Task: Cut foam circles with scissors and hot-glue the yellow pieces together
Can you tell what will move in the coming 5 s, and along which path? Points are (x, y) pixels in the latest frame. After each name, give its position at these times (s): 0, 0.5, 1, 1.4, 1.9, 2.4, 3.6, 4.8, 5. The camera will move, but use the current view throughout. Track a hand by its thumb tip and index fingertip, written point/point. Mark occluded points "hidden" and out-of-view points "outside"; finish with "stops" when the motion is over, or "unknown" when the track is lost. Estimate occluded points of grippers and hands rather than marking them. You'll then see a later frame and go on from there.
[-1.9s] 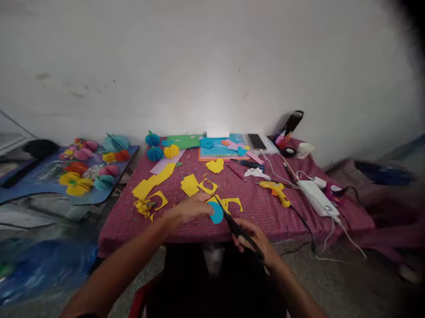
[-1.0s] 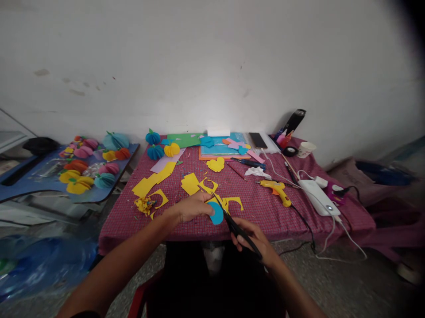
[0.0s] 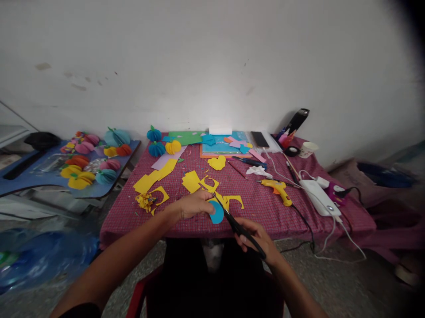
black-handled scissors: (236, 226) (236, 226) (236, 227) (236, 228) (235, 228) (236, 228) (236, 195) (239, 197) (237, 201)
blue circle template: (216, 212) (215, 212) (215, 213) (214, 213) (214, 213) (213, 215) (211, 205) (208, 202) (205, 200)
round yellow foam piece: (220, 201) (219, 200) (219, 200) (218, 200) (218, 201) (218, 205) (212, 197) stops
left hand: (215, 214)/(220, 211) (213, 214)/(217, 213) (214, 215)/(217, 214) (213, 216)/(216, 214) (213, 217)/(216, 215) (211, 217)/(214, 215) (211, 206)/(214, 202) (206, 201)/(202, 204) (204, 199)/(199, 201)
right hand: (238, 237)/(229, 222) (238, 238)/(229, 223) (239, 239)/(230, 225) (238, 239)/(230, 225) (237, 238)/(228, 223) (237, 239)/(229, 225) (236, 204)/(235, 195) (244, 207)/(245, 199) unknown

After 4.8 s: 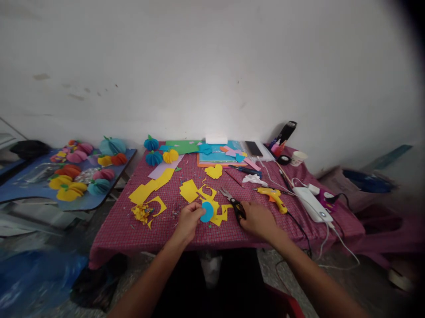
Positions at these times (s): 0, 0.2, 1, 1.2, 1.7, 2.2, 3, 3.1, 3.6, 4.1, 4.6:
black-handled scissors: (236, 206) (235, 210) (230, 232) (230, 233) (231, 232) (230, 230) (232, 232) stops
blue circle template: (207, 211) (204, 210) (204, 206) (205, 205) (211, 212) (211, 213) (212, 215) (212, 215) (212, 217) stops
left hand: (205, 211)/(201, 213) (203, 208)/(198, 211) (205, 205)/(200, 209) (206, 204)/(200, 208) (210, 210)/(204, 213) (210, 212)/(205, 215) (211, 213)/(206, 216) (211, 213)/(206, 216) (212, 215)/(206, 218) stops

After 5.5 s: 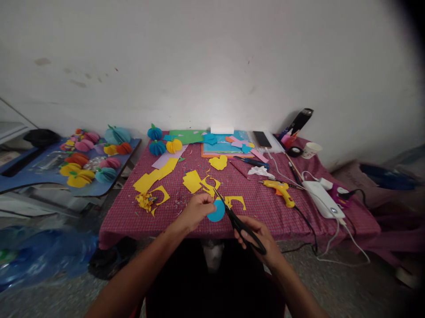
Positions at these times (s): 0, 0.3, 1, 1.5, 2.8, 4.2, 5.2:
black-handled scissors: (237, 223) (237, 223) (239, 225) (238, 225) (242, 227) (242, 229) (249, 198)
blue circle template: (216, 210) (216, 210) (215, 212) (215, 213) (214, 217) (213, 219) (209, 193)
left hand: (215, 208)/(211, 208) (214, 209)/(211, 209) (215, 211)/(210, 209) (215, 211)/(210, 209) (213, 216)/(212, 215) (212, 218)/(217, 217) (208, 192)/(207, 195)
right hand: (240, 232)/(232, 220) (240, 233)/(233, 221) (241, 235)/(233, 222) (241, 234)/(233, 221) (248, 238)/(237, 224) (246, 240)/(236, 227) (254, 209)/(255, 203)

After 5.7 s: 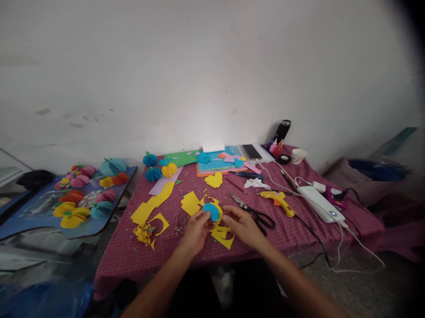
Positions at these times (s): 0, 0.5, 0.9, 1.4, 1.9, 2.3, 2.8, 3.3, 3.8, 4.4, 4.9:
blue circle template: (211, 212) (207, 194) (190, 216) (195, 220) (192, 221) (192, 223) (192, 224) (205, 265) (174, 273) (153, 233) (166, 238)
round yellow foam piece: (218, 211) (217, 195) (217, 184) stops
bunch of yellow foam scraps: (222, 231) (222, 231) (222, 231) (208, 219) (218, 216) (209, 219) (211, 219) (208, 196) (154, 204) (158, 226) (165, 228)
left hand: (210, 212)/(212, 213) (193, 212)/(194, 208) (189, 213)/(189, 214) (192, 217)/(194, 219) (190, 218)/(188, 220) (190, 219)/(188, 221) (189, 221)/(189, 223) (205, 261)/(207, 262) (171, 271)/(173, 271) (151, 229)/(150, 230) (163, 232)/(161, 233)
right hand: (223, 219)/(221, 216) (213, 195)/(218, 201) (214, 185)/(215, 188) (227, 244)/(212, 214) (224, 219)/(224, 222) (217, 230)/(203, 203) (217, 219)/(219, 220) (210, 200)/(213, 198) (151, 213)/(150, 216) (161, 227)/(154, 225) (195, 210)/(192, 208)

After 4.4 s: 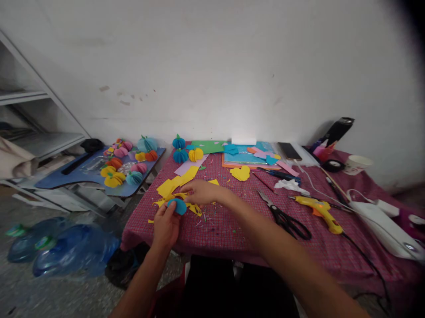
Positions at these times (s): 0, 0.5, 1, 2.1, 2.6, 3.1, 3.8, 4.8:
blue circle template: (177, 206) (189, 213) (188, 206) (235, 196) (239, 177) (241, 177) (243, 180) (244, 180)
bunch of yellow foam scraps: (183, 201) (189, 204) (179, 204) (175, 207) stops
yellow foam rectangle: (213, 183) (213, 183) (213, 183) (252, 192) (252, 169) (249, 174) stops
left hand: (176, 202)/(174, 203) (187, 207)/(185, 208) (185, 201)/(183, 203) (234, 191)/(232, 193) (238, 173)/(237, 178) (240, 176)/(237, 177) (243, 179)/(237, 172) (245, 181)/(242, 183)
right hand: (185, 203)/(178, 199) (219, 196)/(215, 194) (198, 221)/(198, 215) (260, 193)/(266, 201) (262, 174)/(260, 173) (259, 179)/(254, 175) (247, 179)/(247, 180) (249, 178)/(249, 184)

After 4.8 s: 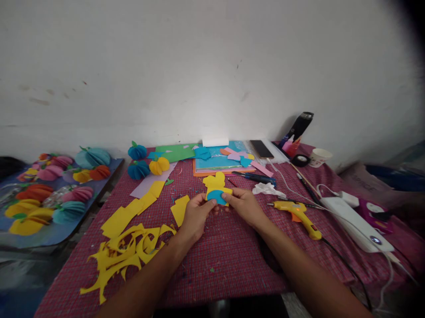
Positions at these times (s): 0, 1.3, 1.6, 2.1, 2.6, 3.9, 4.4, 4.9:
black-handled scissors: (266, 250) (266, 250) (266, 250) (266, 250) (263, 240) (245, 250) (225, 241) (218, 239)
blue circle template: (216, 197) (217, 198) (216, 199) (211, 197) (210, 197) (206, 194) (199, 191) (199, 191)
yellow foam rectangle: (220, 193) (219, 193) (218, 193) (212, 194) (209, 195) (205, 192) (194, 188) (195, 189)
left hand: (218, 200)/(214, 201) (218, 202)/(214, 202) (219, 201)/(217, 198) (214, 199)/(212, 198) (213, 201)/(211, 198) (209, 198)/(207, 197) (202, 194)/(201, 191) (203, 194)/(201, 191)
right hand: (222, 195)/(222, 200) (222, 196)/(222, 201) (222, 196)/(224, 203) (246, 221)/(248, 223) (270, 249)/(268, 235) (243, 246)/(238, 240) (226, 249)/(223, 233) (216, 245)/(214, 233)

